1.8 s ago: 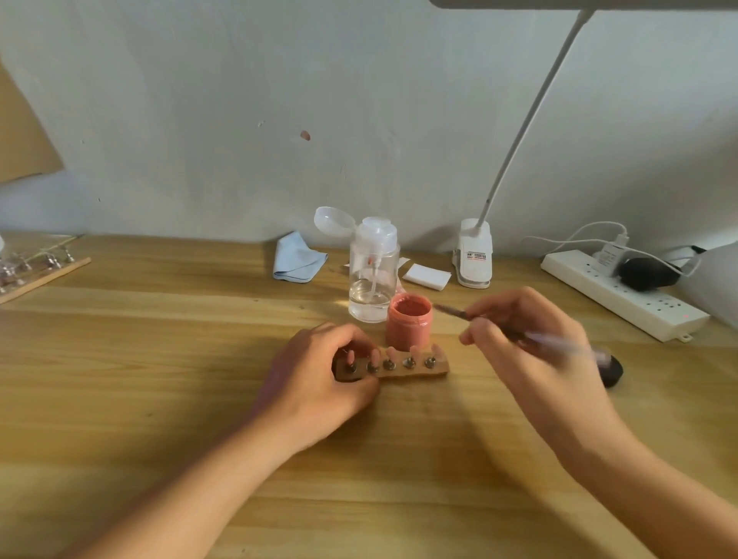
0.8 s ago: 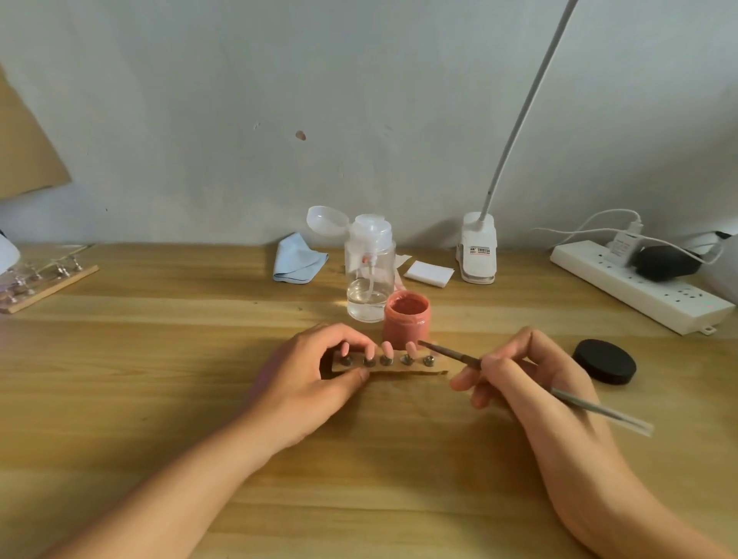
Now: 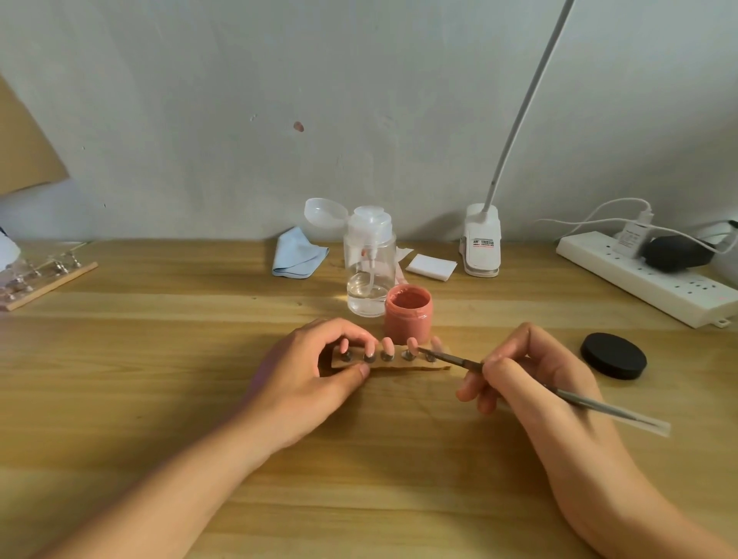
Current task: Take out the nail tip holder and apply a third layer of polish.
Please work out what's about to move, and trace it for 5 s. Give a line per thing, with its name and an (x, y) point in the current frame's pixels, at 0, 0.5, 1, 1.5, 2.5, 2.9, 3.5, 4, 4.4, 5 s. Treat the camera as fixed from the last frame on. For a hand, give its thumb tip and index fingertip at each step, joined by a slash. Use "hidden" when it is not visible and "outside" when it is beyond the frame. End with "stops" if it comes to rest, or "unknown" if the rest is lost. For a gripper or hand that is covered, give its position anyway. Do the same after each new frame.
thin nail brush: (544, 388) (543, 393) (538, 390) (472, 267) (569, 367) (553, 371) (566, 381) (558, 390) (537, 385) (562, 380)
right hand: (475, 362)/(485, 374) (479, 371)/(484, 377) (476, 354)/(480, 352) (438, 274)/(438, 279) (503, 350)/(500, 354) (493, 354)/(492, 355) (502, 363)/(503, 367) (490, 368)/(493, 366) (473, 366)/(482, 368) (492, 349)/(503, 363)

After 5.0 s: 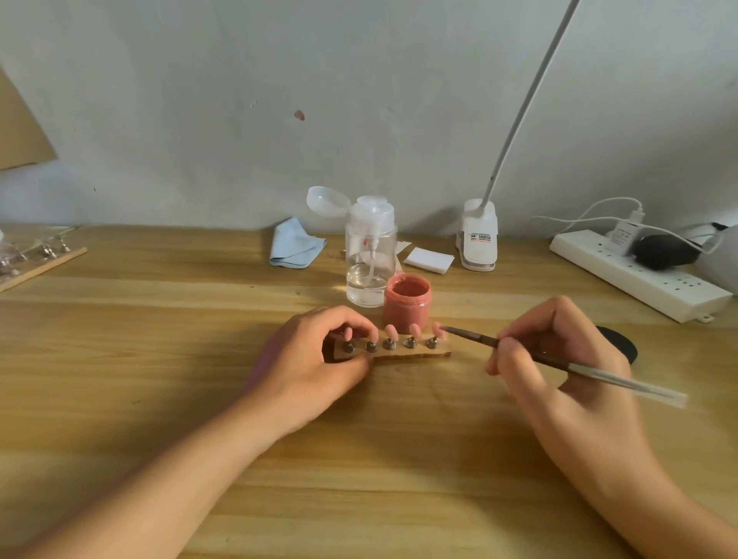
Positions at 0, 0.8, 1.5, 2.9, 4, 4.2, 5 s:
thin nail brush: (563, 365) (575, 352) (567, 350) (531, 413) (564, 370) (570, 369) (564, 368)
right hand: (494, 336)/(505, 350) (514, 337)/(512, 348) (508, 327)/(508, 337) (479, 381)/(482, 375) (500, 335)/(517, 355) (503, 335)/(524, 356) (498, 331)/(516, 352)

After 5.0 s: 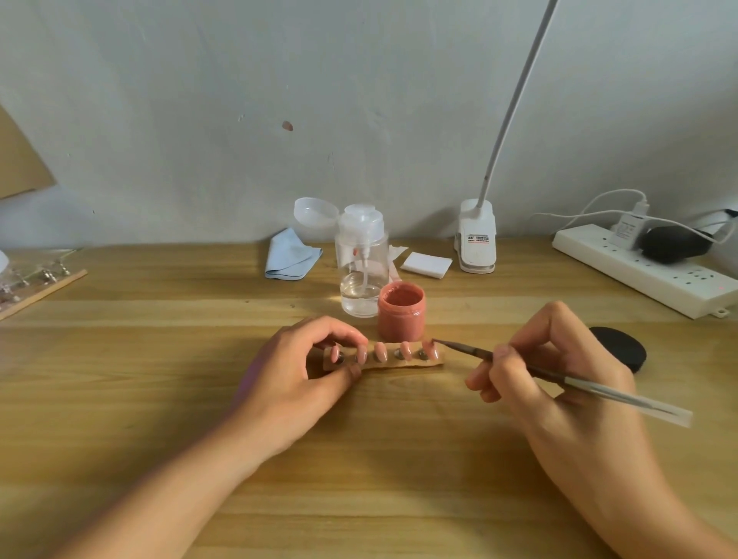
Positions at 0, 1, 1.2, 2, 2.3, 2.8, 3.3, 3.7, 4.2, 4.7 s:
wooden holder with pink nail tips: (383, 356) (382, 355) (363, 354) (360, 360) (361, 359) (362, 360) (364, 359) (364, 359) (365, 359) (370, 358)
thin nail brush: (562, 379) (580, 351) (570, 365) (537, 373) (546, 373) (546, 374) (542, 371) (550, 372) (540, 368) (555, 384)
left hand: (363, 367)/(368, 352) (356, 371)/(366, 349) (331, 370)/(346, 352) (327, 367)/(345, 348) (328, 366)/(346, 348) (329, 367)/(347, 350) (331, 368)/(344, 350) (331, 369)/(346, 349) (331, 370)/(344, 353) (343, 363)/(354, 354)
right hand: (492, 342)/(511, 364) (526, 329)/(525, 325) (496, 350)/(503, 342) (473, 357)/(486, 373) (479, 361)/(493, 378) (475, 362)/(489, 378) (478, 358)/(489, 372) (482, 362)/(492, 377) (478, 348)/(483, 361) (474, 355)/(483, 367)

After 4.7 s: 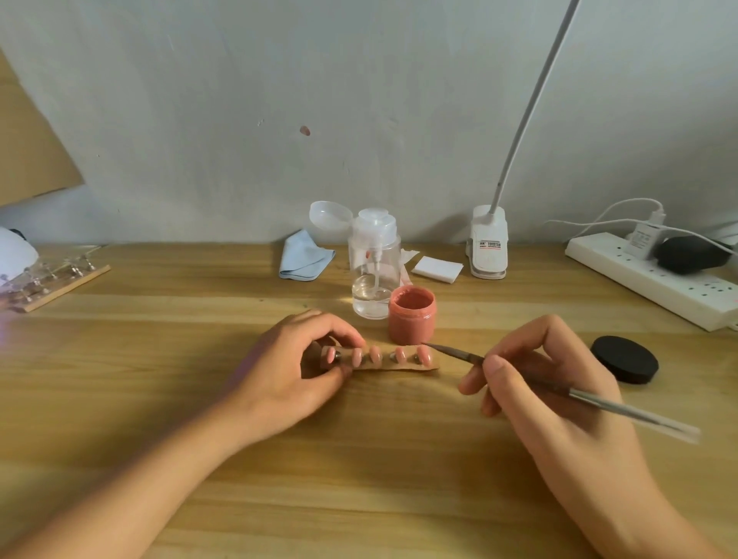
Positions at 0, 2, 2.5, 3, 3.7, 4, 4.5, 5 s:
wooden holder with pink nail tips: (379, 358) (399, 363) stops
thin nail brush: (562, 390) hidden (528, 424) (525, 430) (530, 412) (546, 418) (522, 408) (515, 428)
left hand: (353, 363)/(364, 354) (365, 376)/(383, 353) (365, 380)/(384, 357) stops

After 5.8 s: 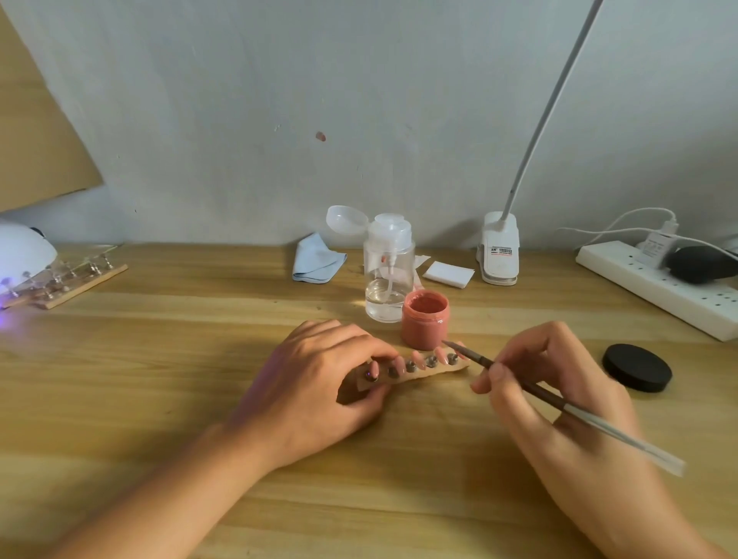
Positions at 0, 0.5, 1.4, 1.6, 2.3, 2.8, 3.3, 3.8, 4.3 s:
thin nail brush: (563, 405) (542, 435) (559, 421) (562, 439) (578, 379) (528, 386) (580, 379) (587, 398) (606, 399)
left hand: (388, 384)/(405, 363) (386, 383)/(399, 361) (390, 381)/(401, 362) (389, 371)/(398, 350) (386, 386)/(397, 364) (378, 373)/(389, 348) (378, 372)/(389, 342) stops
right hand: (487, 375)/(496, 376) (474, 411)/(483, 392) (482, 377)/(499, 385) (481, 403)/(491, 388) (517, 345)/(516, 335) (470, 395)/(502, 349) (526, 333)/(518, 325) (500, 374)/(504, 362) (513, 369)/(517, 368)

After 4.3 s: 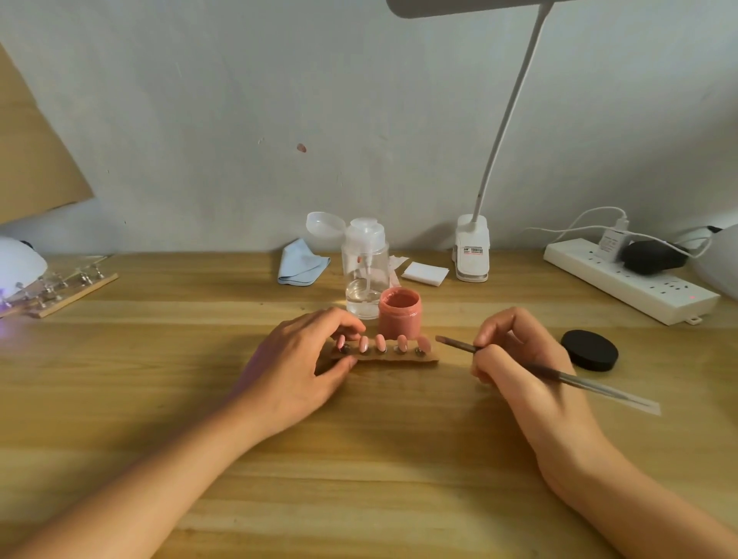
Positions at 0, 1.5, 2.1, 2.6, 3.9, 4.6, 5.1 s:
wooden holder with pink nail tips: (383, 349) (382, 348) (383, 353) (398, 357) (545, 349) stops
thin nail brush: (549, 373) (522, 380) (470, 397) (628, 305) (449, 290) (454, 267) (444, 317)
pink polish jar: (400, 312) (400, 312) (400, 312) (400, 312) (396, 312) (405, 310) (386, 319)
round black lid: (589, 349) (589, 349) (589, 349) (581, 346) (421, 298) (420, 291) (389, 301)
left hand: (352, 361)/(363, 332) (354, 362)/(364, 335) (362, 367)/(367, 322) (375, 368)/(375, 331) (418, 314)/(384, 298) (428, 322)/(409, 290) (406, 316)/(374, 298)
right hand: (472, 352)/(474, 351) (457, 360)/(461, 356) (430, 378)/(419, 356) (562, 330)/(602, 291) (411, 303)/(431, 277) (405, 293)/(429, 266) (433, 308)/(427, 294)

